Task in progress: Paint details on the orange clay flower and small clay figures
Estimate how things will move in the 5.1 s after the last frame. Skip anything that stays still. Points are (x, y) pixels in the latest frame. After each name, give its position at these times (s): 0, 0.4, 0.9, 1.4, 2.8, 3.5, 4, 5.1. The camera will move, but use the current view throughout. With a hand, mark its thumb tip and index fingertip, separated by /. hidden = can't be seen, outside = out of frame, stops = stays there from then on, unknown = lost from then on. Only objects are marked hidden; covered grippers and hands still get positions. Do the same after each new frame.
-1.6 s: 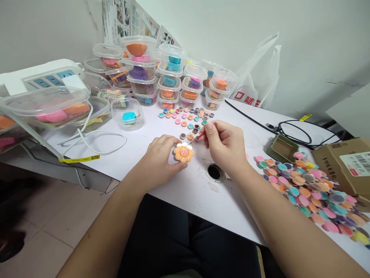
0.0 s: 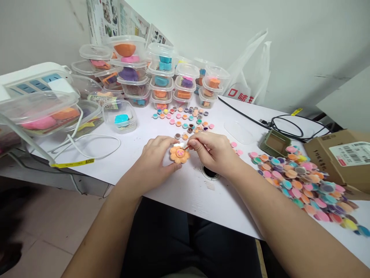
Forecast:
thin red paintbrush: (187, 148) (188, 146) (189, 143) (183, 143) (187, 141) (190, 135) (188, 134) (190, 140)
left hand: (179, 163)/(181, 146) (180, 162)/(180, 144) (180, 161)/(180, 143) (180, 162)/(181, 144) (182, 164)/(177, 147) (188, 164)/(178, 134) (189, 164)/(181, 136) (184, 162)/(175, 147)
right hand: (191, 142)/(189, 150) (194, 141)/(190, 148) (196, 134)/(190, 141) (190, 132)/(184, 142) (193, 131)/(188, 140) (193, 128)/(190, 136) (190, 126)/(191, 137) (195, 130)/(190, 140)

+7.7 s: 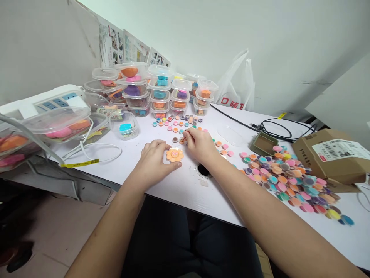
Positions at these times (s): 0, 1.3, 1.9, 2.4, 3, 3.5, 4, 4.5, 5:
left hand: (180, 162)/(171, 149) (175, 161)/(173, 146) (175, 162)/(173, 145) (175, 162)/(173, 146) (176, 165)/(178, 151) (177, 164)/(178, 150) stops
right hand: (185, 132)/(185, 142) (191, 129)/(189, 141) (190, 129)/(189, 141) (189, 131)/(187, 141) (183, 132)/(183, 140) (183, 132)/(183, 140) (185, 130)/(185, 139) (191, 126)/(190, 139) (191, 128)/(189, 140)

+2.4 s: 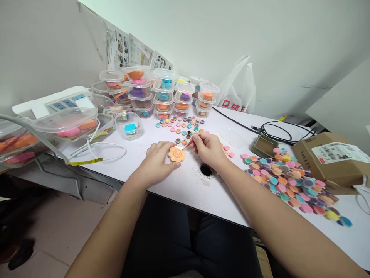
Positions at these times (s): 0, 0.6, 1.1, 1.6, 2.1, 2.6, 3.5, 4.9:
thin red paintbrush: (190, 143) (184, 138) (184, 139) (187, 138) (192, 141) (192, 142) (191, 145) (208, 131)
left hand: (178, 162)/(176, 147) (179, 165)/(181, 152) (180, 165)/(181, 151) (180, 165)/(182, 150) (179, 165)/(181, 148) (179, 165)/(182, 148) (181, 166)/(180, 150) (180, 140)/(179, 144)
right hand: (192, 133)/(190, 142) (186, 134)/(186, 142) (186, 133)/(186, 141) (188, 131)/(188, 140) (194, 128)/(193, 140) (194, 129)/(192, 142) (194, 133)/(191, 144) (214, 117)/(209, 130)

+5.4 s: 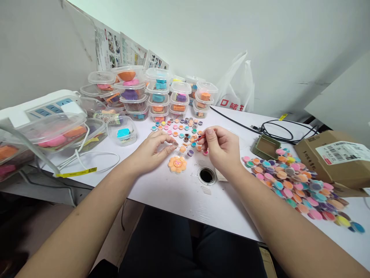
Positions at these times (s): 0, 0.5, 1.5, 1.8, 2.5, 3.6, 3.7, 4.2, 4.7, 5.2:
thin red paintbrush: (201, 137) (188, 146) (190, 149) (189, 150) (190, 154) stops
left hand: (175, 146)/(176, 145) (176, 146)/(176, 143) (162, 156)/(165, 144) (193, 177)/(171, 159) (182, 170)/(176, 154) (179, 169)/(177, 152) (179, 170)/(176, 152) (179, 172)/(178, 153) stops
right hand: (206, 127)/(201, 138) (192, 144)/(187, 150) (190, 137)/(190, 150) (192, 136)/(192, 149) (193, 140)/(192, 155) stops

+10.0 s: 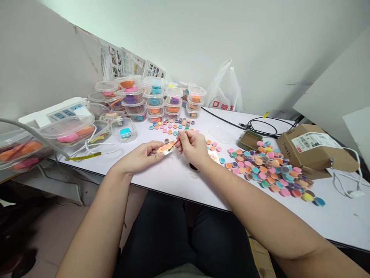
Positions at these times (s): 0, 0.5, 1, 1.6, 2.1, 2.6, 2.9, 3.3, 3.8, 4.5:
orange clay flower: (166, 148) (165, 147) (167, 154) (167, 155) (167, 155) (162, 145) (155, 139) stops
thin red paintbrush: (175, 143) (179, 140) (181, 136) (170, 140) (181, 133) (185, 129) (163, 135) (164, 138) stops
left hand: (168, 155)/(172, 150) (166, 154)/(171, 149) (170, 161)/(166, 149) (178, 163)/(170, 142) (172, 165)/(166, 147) (167, 148)/(163, 143) (155, 141)/(160, 149) stops
right hand: (180, 130)/(178, 140) (184, 126)/(182, 139) (182, 130)/(181, 139) (171, 137)/(173, 144) (181, 127)/(180, 136) (191, 121)/(184, 128) (173, 138)/(164, 136) (173, 140)/(163, 140) (172, 142)/(162, 141) (171, 145)/(162, 143)

